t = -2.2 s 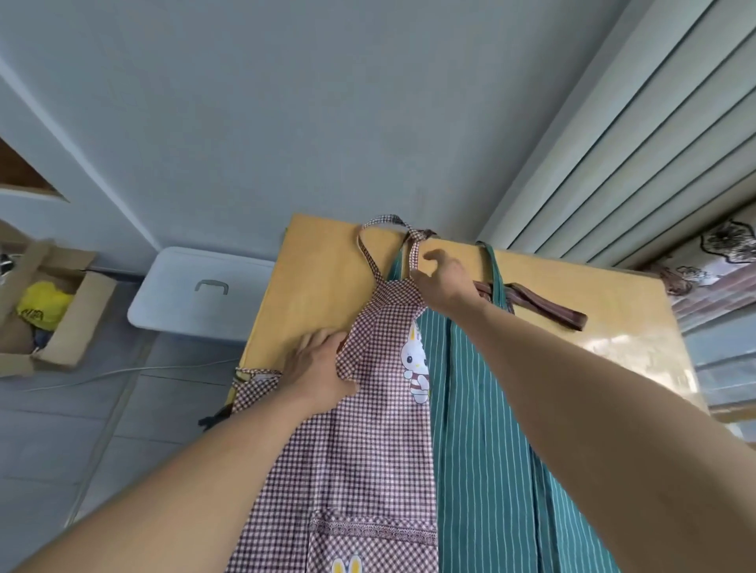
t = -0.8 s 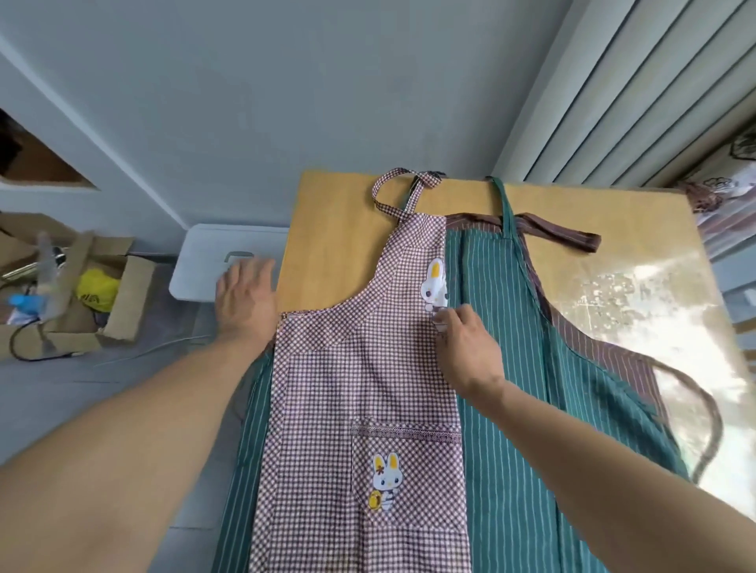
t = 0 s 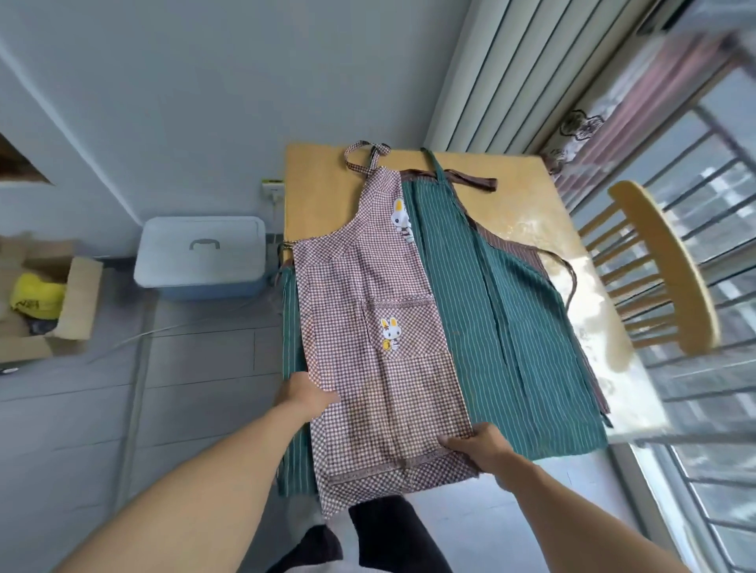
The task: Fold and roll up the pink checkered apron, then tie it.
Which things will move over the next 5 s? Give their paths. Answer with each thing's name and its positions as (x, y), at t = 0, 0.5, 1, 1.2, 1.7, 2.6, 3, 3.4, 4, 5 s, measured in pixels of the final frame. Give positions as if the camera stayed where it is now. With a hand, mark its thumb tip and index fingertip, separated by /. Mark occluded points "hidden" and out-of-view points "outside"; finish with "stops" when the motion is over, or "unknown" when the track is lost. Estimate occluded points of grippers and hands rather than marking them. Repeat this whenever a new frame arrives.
pink checkered apron: (369, 337) (377, 340) (379, 344) (377, 346) (376, 342) (333, 343) (329, 341) (326, 307) (337, 285) (335, 323)
left hand: (337, 397)/(326, 394) (333, 411)/(329, 410) (331, 414)/(334, 413) (329, 414)/(331, 410) (346, 422)/(330, 422) (333, 339)/(317, 350) (313, 299)/(309, 309) (327, 250)/(335, 264) (329, 232)/(337, 245) (350, 310)/(342, 273)
right hand: (440, 443)/(454, 447) (466, 479)/(474, 475) (480, 473)/(475, 469) (490, 488)/(481, 487) (455, 455)/(473, 464) (311, 493)/(314, 479) (365, 376)/(367, 368) (364, 234)/(379, 238) (327, 180)/(327, 184) (361, 350)/(374, 349)

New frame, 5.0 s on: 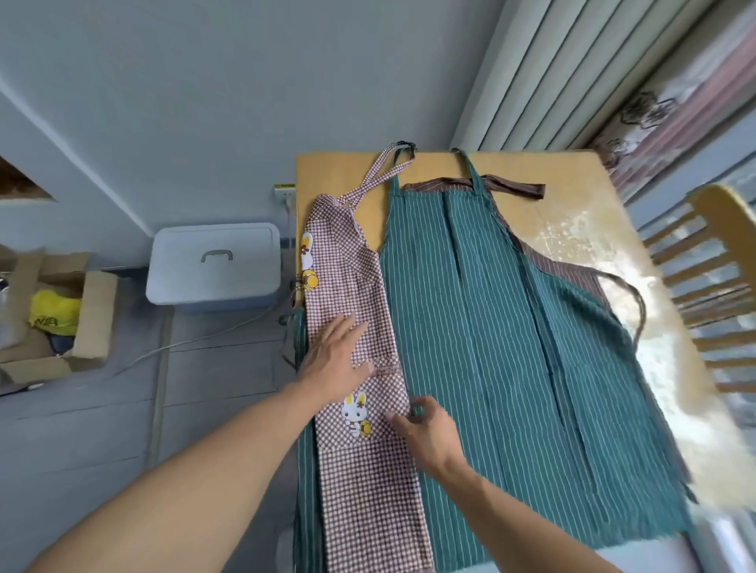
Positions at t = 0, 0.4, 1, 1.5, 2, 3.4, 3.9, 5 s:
pink checkered apron: (357, 378) (350, 407) (365, 488) (366, 426) (368, 410) (367, 407) (368, 405) (388, 465)
left hand: (374, 362)/(364, 316) (404, 452)/(408, 427) (365, 532)/(380, 567) (342, 347)/(363, 359) (336, 339)/(322, 324) (378, 459)/(386, 400) (380, 472)/(386, 403) (378, 457)/(365, 436)
right hand: (389, 413)/(403, 408) outside (404, 478)/(383, 496) (385, 344)/(368, 357) (370, 333)/(373, 332) (426, 483)/(430, 467) (418, 514)/(402, 474) (428, 439)/(424, 456)

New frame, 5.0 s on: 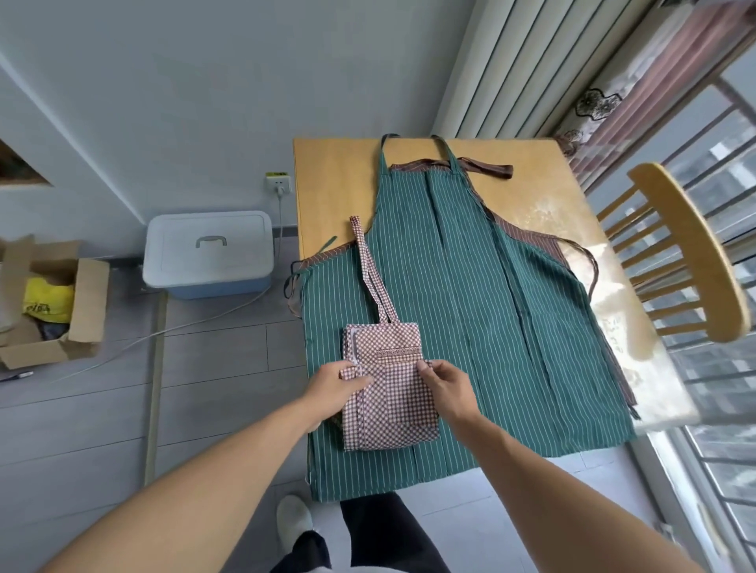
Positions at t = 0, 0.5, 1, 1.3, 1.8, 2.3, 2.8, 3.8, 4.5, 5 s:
pink checkered apron: (387, 388) (389, 373) (385, 367) (384, 369) (383, 350) (380, 345) (381, 345) (391, 341) (452, 291) (478, 302)
left hand: (379, 377)/(367, 368) (364, 358)/(361, 352) (370, 376)/(382, 349) (365, 375)/(378, 346) (349, 363)/(356, 365) (340, 331)/(335, 351) (326, 347)/(308, 369) (391, 338)/(381, 324) (461, 265)/(433, 294) (474, 278)/(462, 284)
right hand: (421, 365)/(417, 380) (415, 321)/(410, 336) (387, 393)/(386, 366) (419, 424)/(399, 388) (405, 350)/(413, 358) (404, 341)/(406, 336) (404, 342)/(422, 328) (408, 324)/(413, 324) (450, 307)/(494, 260) (490, 308)/(493, 296)

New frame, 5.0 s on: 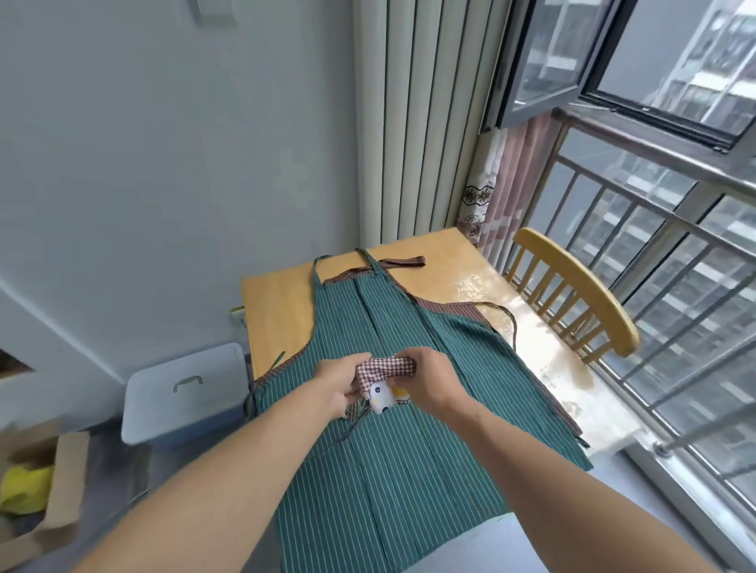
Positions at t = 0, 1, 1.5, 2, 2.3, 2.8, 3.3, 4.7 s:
pink checkered apron: (383, 378) (361, 312) (367, 342) (390, 346) (387, 323) (373, 311) (382, 354) (378, 346)
left hand: (373, 360)/(369, 367) (365, 331)/(362, 321) (367, 365)/(363, 343) (369, 372)/(391, 312) (376, 345)/(386, 312) (372, 323)/(368, 296) (360, 380)/(382, 340) (353, 328)/(360, 336)
right hand: (393, 381)/(393, 370) (361, 334)/(379, 345) (384, 324)/(391, 326) (386, 316)/(396, 320) (405, 337)/(406, 334) (356, 364)/(361, 379) (409, 349)/(406, 365) (384, 360)/(383, 348)

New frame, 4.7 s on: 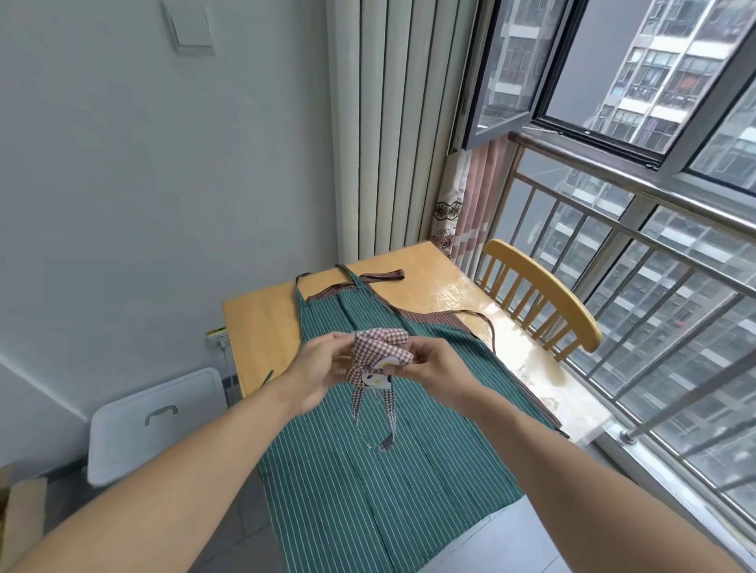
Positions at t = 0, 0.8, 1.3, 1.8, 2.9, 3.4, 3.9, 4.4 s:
pink checkered apron: (379, 356) (326, 440) (338, 490) (338, 483) (336, 485) (331, 490) (337, 486) (337, 487)
left hand: (353, 340)/(361, 347) (326, 416)/(324, 375) (346, 481)/(343, 473) (352, 472)/(351, 485) (336, 453)/(336, 467) (332, 468)/(337, 477) (337, 472)/(336, 486) (326, 477)/(321, 492)
right hand: (386, 368)/(384, 357) (353, 447)/(342, 439) (358, 489)/(349, 489) (368, 461)/(353, 451) (341, 479)/(340, 481) (345, 478)/(338, 464) (340, 478)/(354, 482) (365, 472)/(386, 485)

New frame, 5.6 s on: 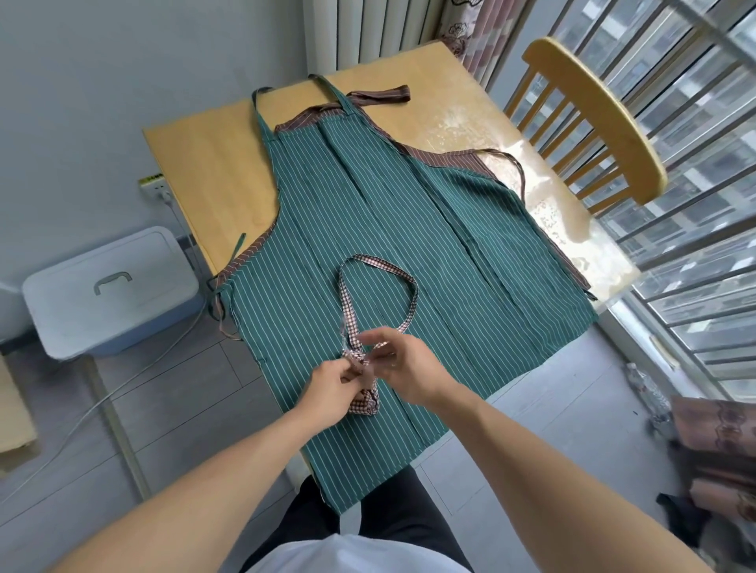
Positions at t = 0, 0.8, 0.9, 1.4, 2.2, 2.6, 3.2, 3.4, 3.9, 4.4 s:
left hand: (373, 377)/(373, 377) (361, 370)/(361, 371) (363, 382)/(362, 368) (359, 383)/(354, 352) (355, 388)/(359, 372) (359, 387)/(366, 382) (355, 384)/(356, 372) (358, 393)/(358, 384) (343, 383)/(339, 384) (317, 378)/(320, 386)
right hand: (374, 368)/(360, 346) (369, 381)/(369, 377) (368, 379)/(369, 372) (369, 378)/(364, 381) (366, 385)/(366, 386) (365, 390)/(355, 371) (363, 383)/(366, 394) (362, 383)/(365, 396) (376, 389)/(371, 386) (400, 385)/(392, 389)

